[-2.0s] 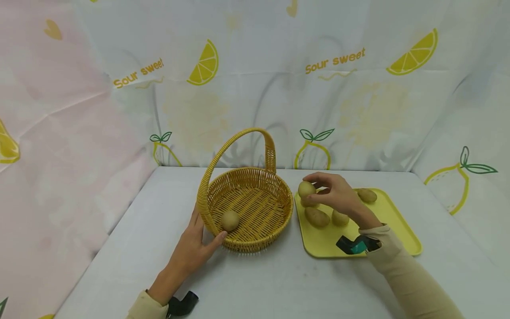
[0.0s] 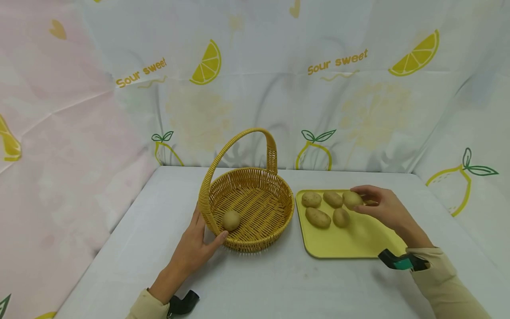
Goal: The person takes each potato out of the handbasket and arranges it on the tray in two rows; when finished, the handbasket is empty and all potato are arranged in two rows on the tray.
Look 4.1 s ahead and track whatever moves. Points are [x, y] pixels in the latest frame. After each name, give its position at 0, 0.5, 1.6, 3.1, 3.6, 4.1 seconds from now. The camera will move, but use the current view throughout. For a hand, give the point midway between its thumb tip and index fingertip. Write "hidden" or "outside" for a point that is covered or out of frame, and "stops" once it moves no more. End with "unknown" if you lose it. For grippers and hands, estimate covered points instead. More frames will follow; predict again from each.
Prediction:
round potato: [353, 201] [357, 205] [358, 213] stops
right hand: [349, 199] [353, 202] [353, 211] [282, 192] [247, 195] [229, 204]

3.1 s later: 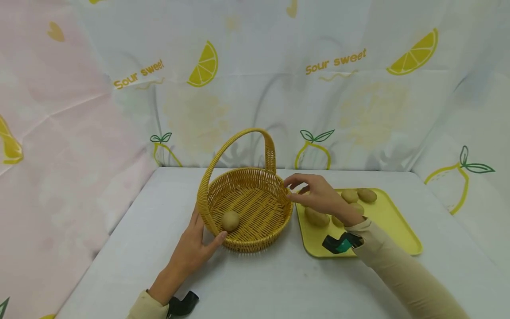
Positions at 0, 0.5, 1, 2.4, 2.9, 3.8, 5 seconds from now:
oval potato: [229, 221] [229, 221] [229, 221] [230, 217] [234, 206] [249, 199] [275, 193]
right hand: [281, 192] [246, 196] [228, 204] [222, 218] [226, 208] [241, 199] [266, 192]

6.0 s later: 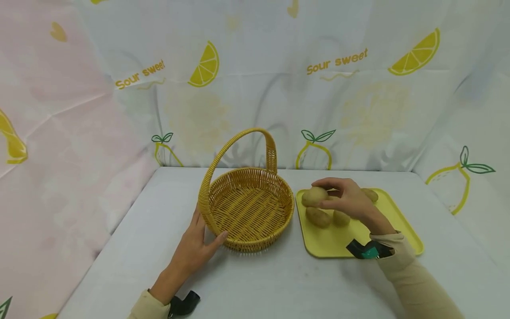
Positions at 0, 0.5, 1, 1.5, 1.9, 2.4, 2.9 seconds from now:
oval potato: [316, 197] [335, 197] [351, 198] [362, 200] [370, 201] [375, 206] [375, 211]
right hand: [312, 195] [329, 196] [345, 197] [358, 198] [364, 198] [369, 201] [372, 207]

